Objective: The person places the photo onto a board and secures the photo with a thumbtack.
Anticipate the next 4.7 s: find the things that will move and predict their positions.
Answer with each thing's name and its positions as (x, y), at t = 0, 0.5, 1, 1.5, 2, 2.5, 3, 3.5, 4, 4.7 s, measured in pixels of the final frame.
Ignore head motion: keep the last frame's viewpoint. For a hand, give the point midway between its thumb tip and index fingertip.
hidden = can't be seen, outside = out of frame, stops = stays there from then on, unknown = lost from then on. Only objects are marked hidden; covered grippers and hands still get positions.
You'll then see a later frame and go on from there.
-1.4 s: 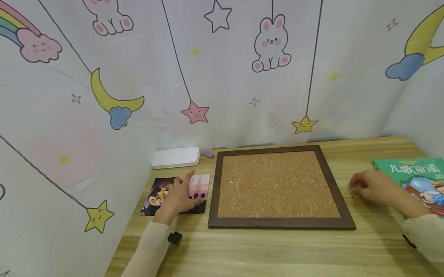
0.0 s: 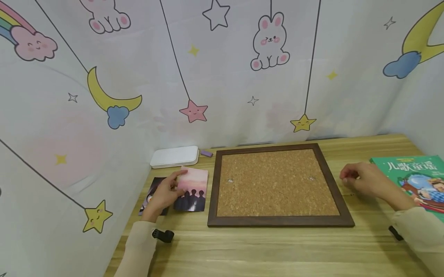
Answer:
pink sunset photo with silhouettes: (191, 189) (191, 175) (203, 175) (218, 172) (236, 172) (253, 172) (266, 170) (277, 172) (285, 173) (293, 175)
small clear thumbtack: (343, 180) (340, 174) (336, 170) (330, 169) (324, 165) (321, 164) (314, 163) stops
left hand: (183, 180) (180, 167) (191, 167) (204, 167) (222, 167) (239, 166) (251, 164) (262, 165) (271, 166) (278, 168)
right hand: (336, 178) (334, 173) (330, 169) (324, 167) (318, 164) (314, 164) (308, 162) stops

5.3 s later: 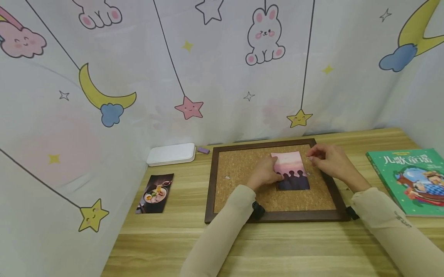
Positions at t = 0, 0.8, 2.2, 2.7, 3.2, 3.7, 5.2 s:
small clear thumbtack: (308, 158) (307, 159) (286, 157) stops
right hand: (303, 157) (301, 158) (284, 157) stops

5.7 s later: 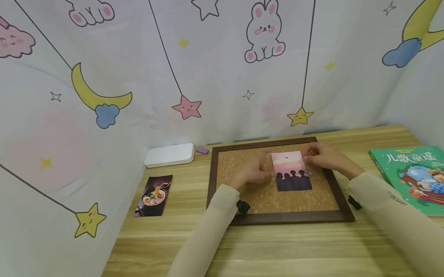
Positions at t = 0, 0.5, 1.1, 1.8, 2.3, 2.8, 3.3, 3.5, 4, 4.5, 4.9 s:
dark ramen bowl photo: (153, 196) (153, 196) (153, 196) (153, 196) (159, 194) (160, 194) (160, 195) (162, 197) (169, 195) (174, 186) (189, 182)
small clear thumbtack: hidden hidden (350, 189) (350, 189) (349, 188) (349, 188) (345, 184) (342, 182) (338, 175) (334, 168) (327, 165)
left hand: (268, 162) (240, 155) (206, 159) (168, 173) (158, 182) (157, 183) (157, 184) (158, 184) (164, 183) (168, 175) (176, 173)
right hand: (299, 157) (315, 162) (335, 173) (345, 182) (341, 186) (342, 186) (339, 181) (337, 180) (331, 172) (327, 166) (320, 163)

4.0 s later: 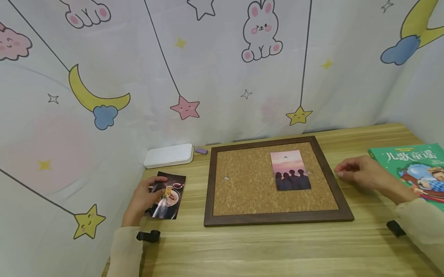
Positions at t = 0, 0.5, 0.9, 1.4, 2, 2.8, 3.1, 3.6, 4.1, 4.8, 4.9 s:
dark ramen bowl photo: (166, 196) (172, 187) (187, 182) (204, 174) (227, 170) (243, 173) (246, 174) stops
small clear thumbtack: (337, 174) (333, 167) (326, 164) (318, 163) (305, 164) (297, 163) (294, 165) (290, 165) (292, 166) (286, 165) (283, 164)
left hand: (163, 184) (167, 176) (175, 174) (187, 169) (209, 163) (226, 165) (229, 165) (232, 165) (233, 168) stops
right hand: (330, 172) (326, 166) (319, 163) (312, 163) (300, 164) (292, 163) (290, 164) (287, 165) (288, 166) (282, 165) (280, 164)

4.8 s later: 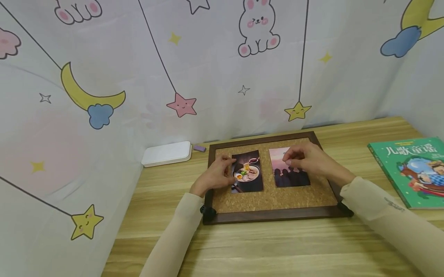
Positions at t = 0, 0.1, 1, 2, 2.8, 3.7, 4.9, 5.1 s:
small clear thumbtack: (284, 162) (281, 161) (251, 155) (245, 159) stops
right hand: (281, 162) (278, 161) (248, 155) (242, 159) stops

